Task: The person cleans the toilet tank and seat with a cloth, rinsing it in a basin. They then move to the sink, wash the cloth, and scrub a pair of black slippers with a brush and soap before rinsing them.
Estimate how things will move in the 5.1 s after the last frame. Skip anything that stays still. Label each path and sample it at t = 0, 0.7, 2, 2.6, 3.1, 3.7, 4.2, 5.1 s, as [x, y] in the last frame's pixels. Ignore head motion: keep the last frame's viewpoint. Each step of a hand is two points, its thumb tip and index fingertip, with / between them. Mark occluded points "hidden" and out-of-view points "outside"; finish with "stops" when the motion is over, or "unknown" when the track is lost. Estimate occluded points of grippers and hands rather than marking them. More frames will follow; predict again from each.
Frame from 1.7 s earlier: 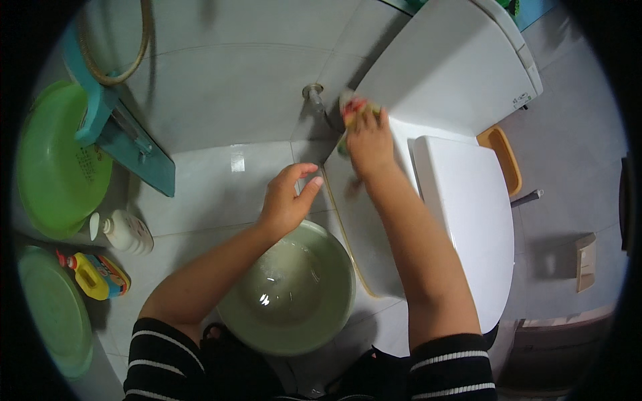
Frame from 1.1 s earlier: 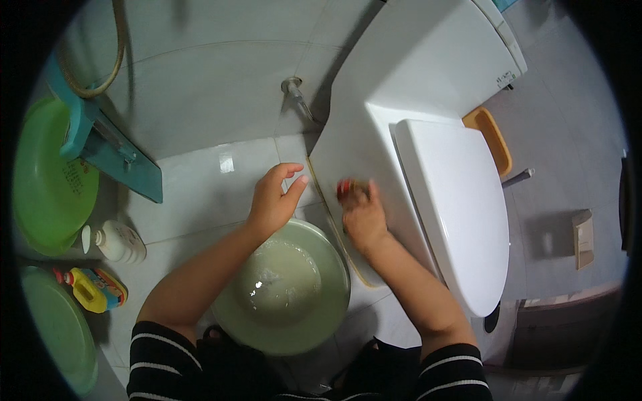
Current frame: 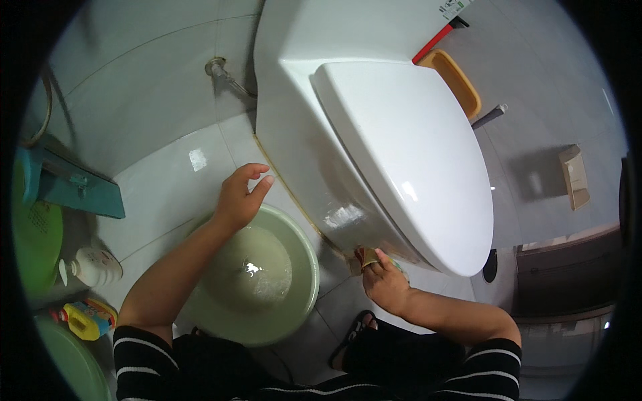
multicolored cloth: [369, 259] [400, 277] [296, 302] [543, 350] [583, 347] hidden hidden hidden
pale green plastic wash basin: [251, 274] [251, 274] [218, 253] [183, 185] [573, 284] hidden hidden hidden
left hand: [270, 180]/[266, 170] [272, 185]/[268, 176] [138, 262]/[132, 251] unknown
right hand: [373, 283]/[367, 272] [409, 293]/[399, 282] [302, 295]/[300, 271] [566, 382]/[507, 349] [593, 338]/[573, 319] unknown

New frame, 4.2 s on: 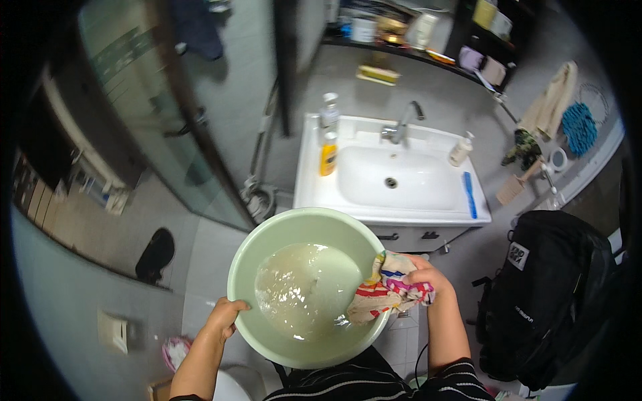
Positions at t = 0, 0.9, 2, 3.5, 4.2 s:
multicolored cloth: [389, 287] [487, 174] [465, 98] [426, 343] outside
pale green plastic wash basin: [309, 287] [436, 201] [460, 156] [426, 275] outside
left hand: [247, 305]/[249, 305] [382, 201]/[381, 201] [440, 192]/[444, 195] [410, 230]/[423, 224] [402, 394]/[406, 391]
right hand: [408, 283]/[383, 259] [504, 164]/[493, 158] [466, 80]/[464, 83] [444, 343]/[440, 337] outside

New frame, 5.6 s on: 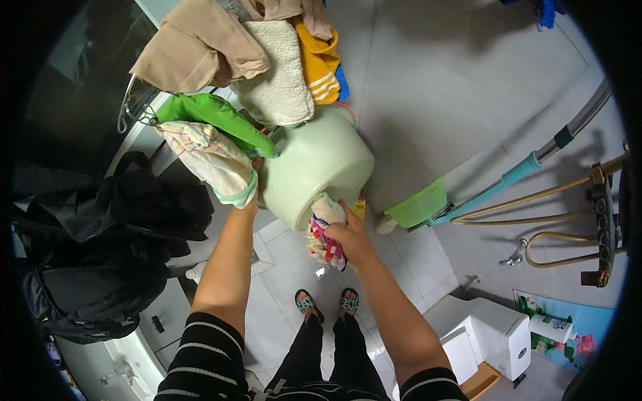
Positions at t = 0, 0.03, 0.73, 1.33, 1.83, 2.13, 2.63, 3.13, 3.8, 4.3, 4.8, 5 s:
multicolored cloth: [326, 235] [321, 235] [247, 307] [142, 384] [134, 373] [137, 375] [140, 377] [132, 377] [141, 374] [146, 369] [150, 367] [146, 371]
left hand: [260, 155]/[236, 147] [259, 156]/[230, 147] [228, 308]/[241, 300] [134, 387]/[135, 384] [143, 384]/[135, 382] [145, 385]/[141, 384] [139, 380]/[143, 374] [127, 376]/[130, 373] [141, 381]/[142, 369] stops
right hand: [328, 228]/[333, 202] [327, 227]/[330, 203] [243, 298]/[236, 293] [135, 380]/[135, 377] [130, 370]/[130, 371] [131, 369]/[131, 370] [131, 379]/[137, 382] [135, 382]/[134, 378] [126, 370]/[134, 375] [141, 364]/[139, 359] [142, 358]/[148, 359] [134, 366]/[138, 365]

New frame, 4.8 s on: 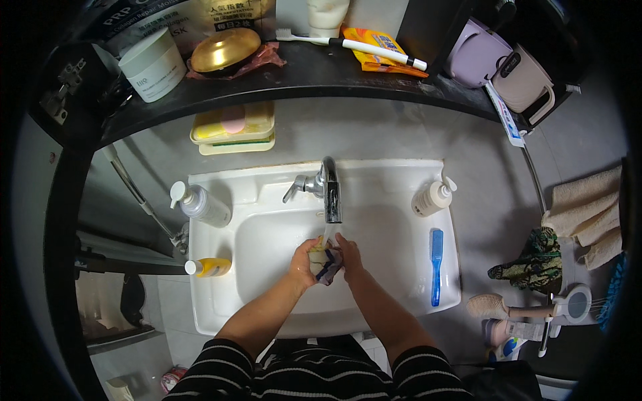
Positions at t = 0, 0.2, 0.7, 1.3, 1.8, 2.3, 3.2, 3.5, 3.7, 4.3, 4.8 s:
multicolored cloth: [324, 261] [319, 254] [325, 242] [318, 259] [314, 245] [321, 253] [312, 250] [320, 253] [313, 264] [329, 257] [327, 281]
left hand: [318, 239]/[330, 242] [307, 227]/[325, 234] [318, 226]/[325, 231] [323, 238]/[315, 244] [302, 238]/[305, 248] [307, 230]/[327, 234] [299, 212]/[271, 194] [307, 212]/[304, 216] [308, 246]/[333, 259] [330, 278]/[325, 268] [329, 293]/[332, 288]
right hand: [336, 236]/[332, 243] [333, 232]/[329, 230] [325, 240]/[332, 239] [325, 241]/[324, 248] [307, 249]/[308, 238] [350, 234]/[333, 230] [323, 234]/[327, 232] [330, 239]/[335, 230] [326, 239]/[329, 220] [330, 234]/[339, 247] [339, 260]/[342, 241]

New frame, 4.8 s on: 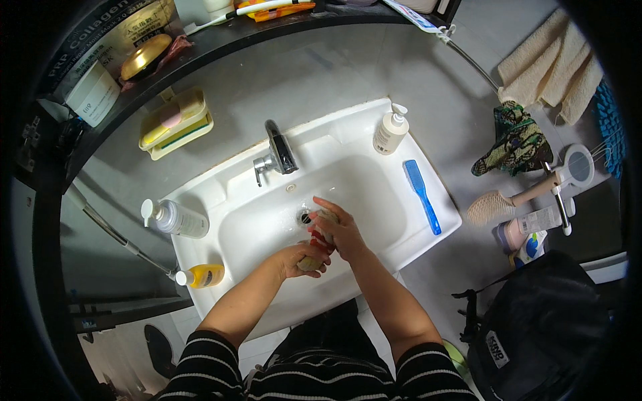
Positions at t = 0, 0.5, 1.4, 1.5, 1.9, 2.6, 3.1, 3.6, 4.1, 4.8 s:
multicolored cloth: [317, 246] [325, 264] [324, 259] [325, 258] [321, 239] [329, 239] [337, 231] [340, 226] [366, 220] [402, 228]
left hand: [324, 258]/[326, 253] [330, 286]/[326, 278] [333, 274]/[332, 265] [335, 272]/[333, 262] [331, 252]/[319, 243] [334, 249]/[322, 240] [348, 241]/[338, 233] [308, 204]/[325, 203] [354, 216]/[360, 218] [376, 222]/[359, 198]
right hand: [318, 218]/[316, 201] [324, 243]/[326, 245] [318, 233]/[326, 236] [318, 231]/[326, 234] [316, 219]/[321, 218] [325, 208]/[327, 214] [349, 202]/[347, 198] [377, 244]/[384, 221] [365, 242]/[368, 231] [412, 226]/[426, 219]

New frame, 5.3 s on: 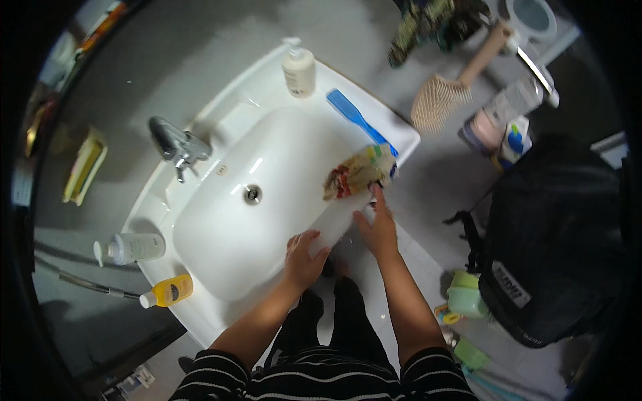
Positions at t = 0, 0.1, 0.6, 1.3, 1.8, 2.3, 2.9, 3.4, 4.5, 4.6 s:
black slipper with lettered strap: hidden hidden [301, 261] [334, 255] [377, 280] [228, 207] [233, 213] [233, 213] [231, 217] [225, 227]
black slipper with lettered strap: hidden hidden [320, 255] [355, 252] [419, 269] [252, 170] stops
blue scrub brush: [359, 120] [359, 120] [359, 120] [359, 120] [359, 120] [359, 120] [359, 120] [359, 120] [248, 184] [238, 171]
left hand: [326, 250]/[315, 233] [328, 255]/[321, 236] [324, 269]/[319, 270] [335, 264]/[338, 266] [372, 314]/[379, 304] [222, 202]/[227, 204] [206, 198]/[187, 191] [190, 191]/[180, 190] [226, 206]/[232, 201] [226, 208]/[231, 202]
right hand: [357, 214]/[377, 186] [353, 217]/[373, 191] [365, 264]/[370, 254] [352, 261]/[353, 259] [412, 293]/[421, 293] [259, 177]/[262, 166] [256, 179]/[256, 175] [202, 166]/[199, 177] [249, 192]/[238, 174] [246, 178]/[241, 160]

